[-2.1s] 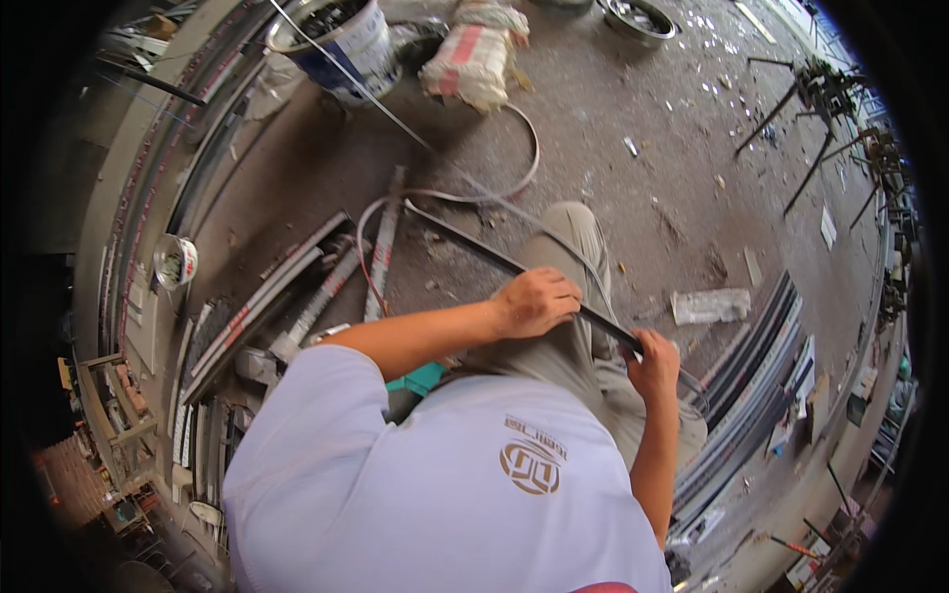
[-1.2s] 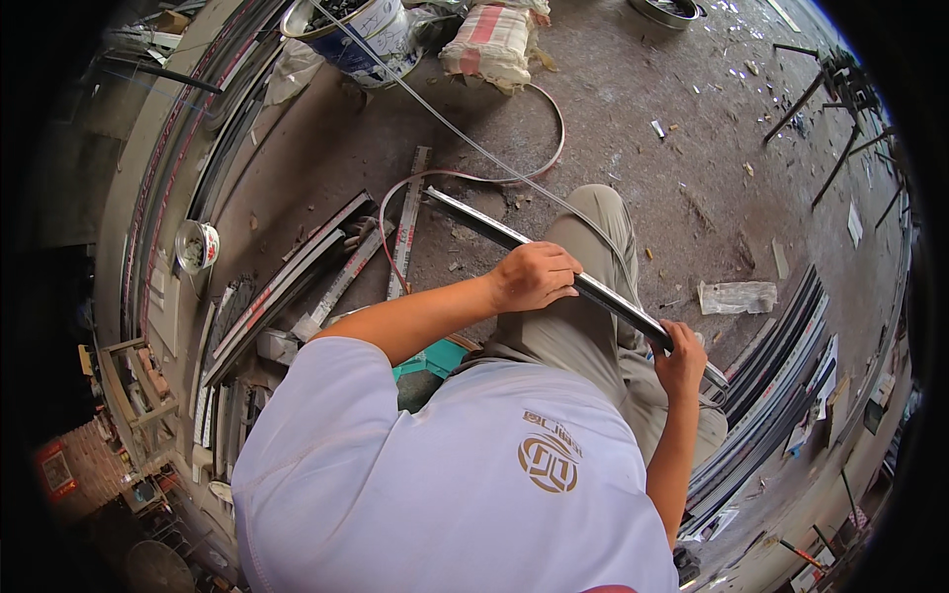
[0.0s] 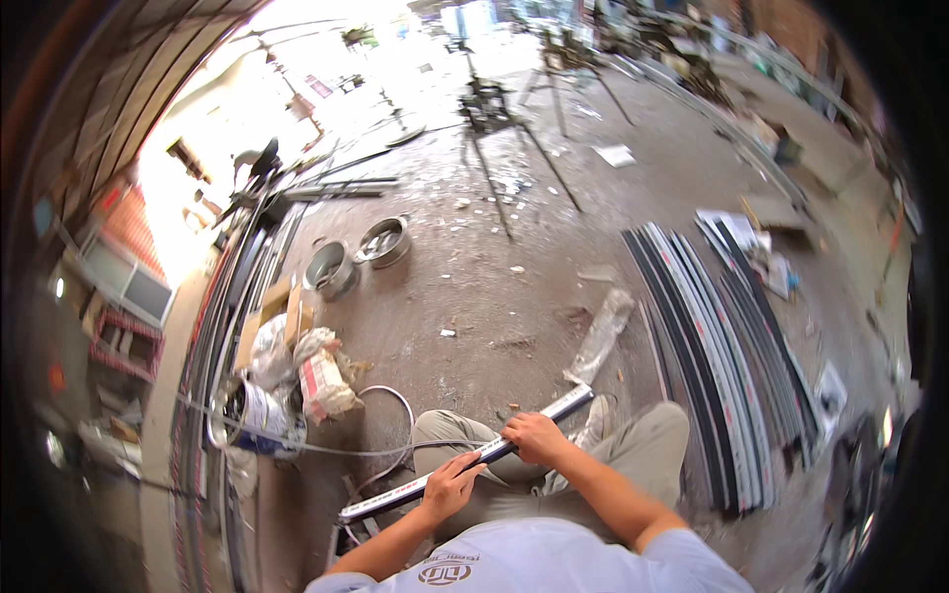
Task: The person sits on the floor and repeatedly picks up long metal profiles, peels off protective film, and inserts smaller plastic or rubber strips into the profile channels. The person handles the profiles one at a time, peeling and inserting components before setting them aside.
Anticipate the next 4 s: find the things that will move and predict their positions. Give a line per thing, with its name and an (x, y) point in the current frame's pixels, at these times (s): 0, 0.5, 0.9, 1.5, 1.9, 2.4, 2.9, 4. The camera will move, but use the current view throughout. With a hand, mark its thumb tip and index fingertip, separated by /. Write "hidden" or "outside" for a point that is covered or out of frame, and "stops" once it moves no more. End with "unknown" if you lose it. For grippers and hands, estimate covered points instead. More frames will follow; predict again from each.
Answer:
black metal profile with white film: (472, 461) (500, 449) (473, 440) (509, 434) (469, 452) (443, 466) (458, 453) (459, 447)
long gray flexible seal strip: (408, 449) (580, 414) (579, 415) (612, 400) (410, 448) (389, 452) (510, 433) (554, 437)
teal utility knife: hidden (698, 536) (650, 555) (667, 550) (712, 473) (567, 463) (557, 441) (536, 477)
left hand: (473, 474)/(481, 461) (474, 457)/(471, 438) (482, 449)/(474, 428) (516, 440)/(514, 408) (505, 445)/(503, 418) (479, 454)/(476, 430) (481, 452)/(479, 434) (485, 448)/(479, 441)
right hand: (516, 441)/(510, 438) (553, 457)/(560, 451) (658, 539)/(666, 542) (657, 552)/(675, 551) (721, 443)/(729, 425) (573, 467)/(574, 448) (554, 445)/(567, 435) (537, 484)/(548, 463)

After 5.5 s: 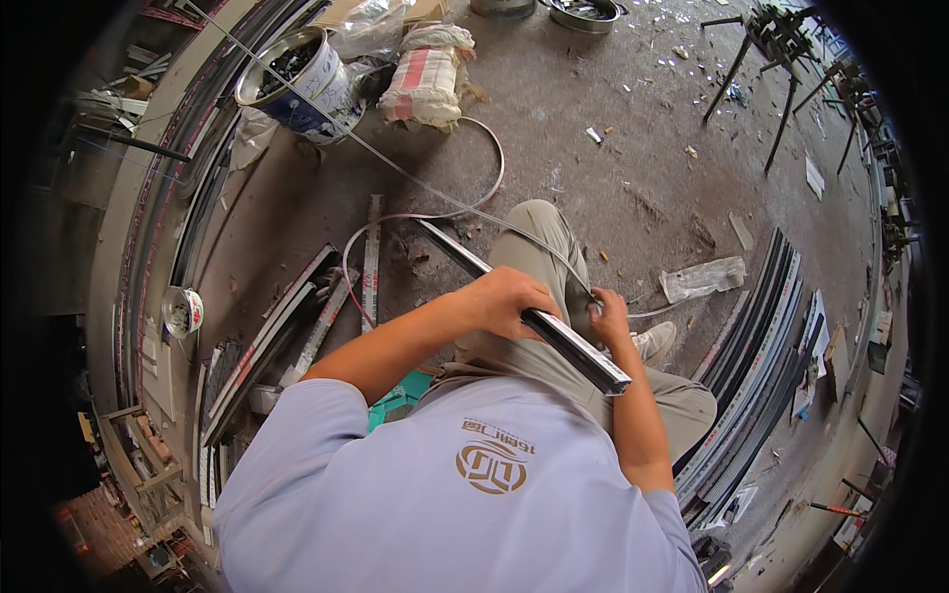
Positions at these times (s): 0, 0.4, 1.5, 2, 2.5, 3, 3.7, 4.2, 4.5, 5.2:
black metal profile with white film: (516, 301) (525, 296) (518, 277) (536, 300) (537, 305) (539, 306) (557, 314) (547, 307) (539, 301) (534, 292)
long gray flexible seal strip: (534, 240) (531, 233) (693, 332) (678, 264) (676, 273) (678, 270) (671, 256) (668, 249) (657, 236) (626, 236)
left hand: (540, 333)/(557, 321) (559, 334)/(560, 315) (555, 305)/(552, 284) (557, 337)/(552, 320) (557, 342)/(554, 326) (558, 342)/(552, 324) (557, 348)/(559, 330) (550, 341)/(550, 322) (544, 335)/(538, 314) (554, 325)/(562, 299)
right hand: (593, 306)/(595, 292) (606, 315)/(603, 308) (704, 402)/(703, 401) (698, 324)/(704, 314) (687, 326)/(691, 315) (683, 330)/(688, 321) (677, 338)/(672, 326) (662, 331)/(656, 313) (661, 324)/(648, 314) (615, 319)/(625, 312)

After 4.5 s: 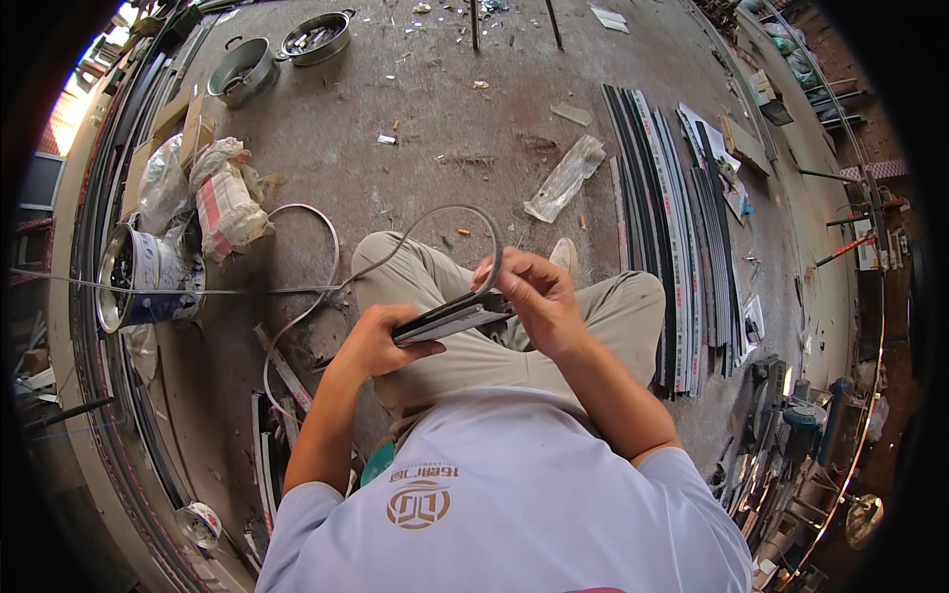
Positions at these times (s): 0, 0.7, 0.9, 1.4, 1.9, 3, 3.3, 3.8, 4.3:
black metal profile with white film: (400, 335) (386, 335) (400, 331) (388, 341) (380, 352) (380, 355) (378, 364) (384, 358) (408, 340)
long gray flexible seal strip: (445, 206) (420, 229) (419, 225) (416, 246) (402, 267) (386, 253) (381, 265) (369, 270) (431, 251)
left hand: (438, 351)/(421, 337) (429, 344)/(422, 315) (427, 320)/(425, 305) (378, 332)/(377, 327) (377, 343)/(376, 331) (337, 352)/(338, 350) (327, 356)/(328, 351) (401, 370)/(396, 340) (433, 343)/(419, 329)
right hand: (509, 276)/(492, 276) (465, 304)/(469, 292) (466, 300)/(459, 293) (475, 291)/(452, 282) (460, 322)/(435, 283) (461, 337)/(439, 275) (450, 359)/(427, 314) (484, 336)/(470, 328) (569, 273)/(561, 215)

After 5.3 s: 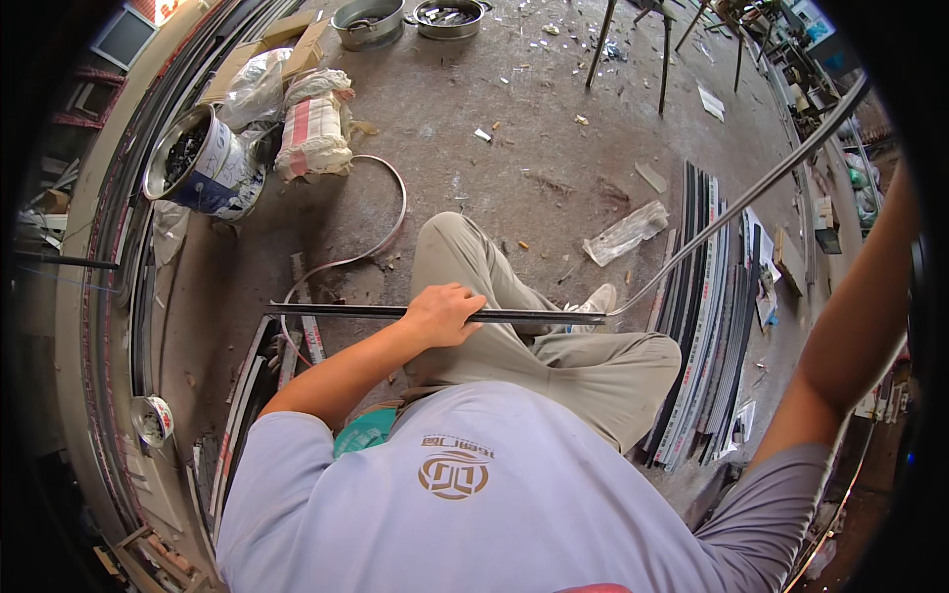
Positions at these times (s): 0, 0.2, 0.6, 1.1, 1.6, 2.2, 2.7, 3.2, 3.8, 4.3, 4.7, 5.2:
black metal profile with white film: (446, 313) (445, 312) (446, 312) (447, 312) (427, 305) (424, 303) (422, 302) (421, 305) (445, 315) (445, 307) stops
long gray flexible seal strip: (670, 159) (704, 141) (637, 241) (598, 247) (540, 258) (524, 269) (523, 265) (537, 282) (539, 287) (529, 286) (536, 286) (541, 282)
teal utility knife: hidden hidden hidden hidden hidden hidden hidden hidden hidden hidden (579, 443) (621, 444)

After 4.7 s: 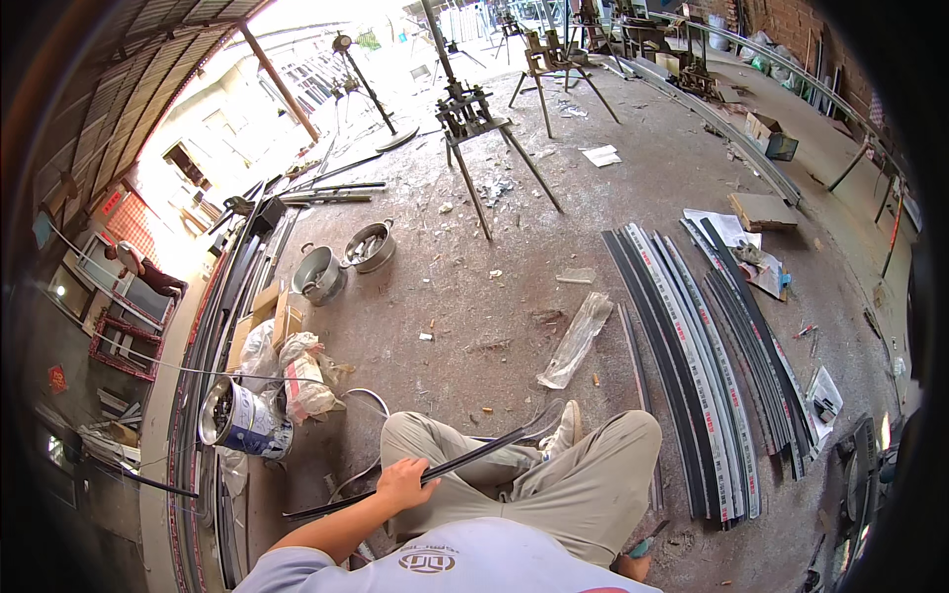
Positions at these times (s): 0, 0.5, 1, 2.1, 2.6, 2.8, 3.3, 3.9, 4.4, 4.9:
black metal profile with white film: (408, 480) (407, 483) (422, 475) (425, 477) (433, 473) (424, 489) (433, 478) (460, 465) (592, 399) (666, 396)
long gray flexible seal strip: (512, 437) (508, 432) (499, 423) (503, 426) (504, 436) (502, 436) (522, 421) stops
teal utility knife: (644, 544) (670, 526) (553, 467) (520, 483) (525, 490) (515, 485) (675, 500) (627, 590) stops
left hand: (438, 481)/(423, 472) (435, 484)/(419, 475) (429, 479)/(417, 471) (440, 478)/(433, 468) (453, 477)/(441, 465) (464, 498)/(451, 487) (462, 480)/(446, 468) (495, 480)/(477, 463) (572, 476)/(590, 446) (410, 450)/(400, 431)
right hand: (625, 559)/(642, 558) (662, 530)/(668, 529) (583, 469)/(573, 457) (538, 466)/(523, 468) (537, 476)/(519, 477) (526, 467)/(509, 469) (688, 495)/(676, 499) (639, 477)/(657, 462) (655, 474)/(671, 467) (681, 466)/(694, 468)

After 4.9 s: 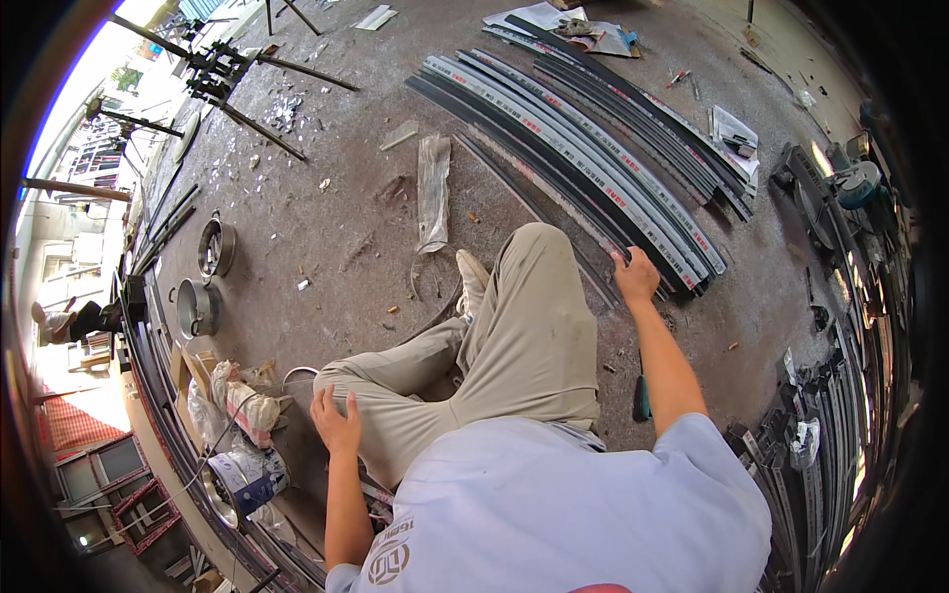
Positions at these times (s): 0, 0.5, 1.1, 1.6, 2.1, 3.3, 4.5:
black metal profile with white film: (556, 193) (551, 202) (537, 194) hidden hidden hidden hidden
long gray flexible seal strip: (442, 308) (442, 308) (442, 308) (442, 308) (442, 308) (464, 316) (350, 332)
metal profile with red-printed film: hidden hidden (530, 205) (549, 170) (500, 129) (496, 177) (361, 166)
left hand: (351, 398)/(331, 388) (361, 398)/(341, 388) (365, 398)/(345, 389) (372, 391)/(352, 383) (351, 386)/(339, 380) (371, 368)/(371, 368) (310, 367)/(312, 362)
right hand: (615, 254)/(630, 250) (604, 266)/(612, 257) (597, 275)/(605, 260) (666, 229)/(652, 203) (589, 84)/(605, 59) (591, 176)/(601, 169) (526, 153)/(525, 144)

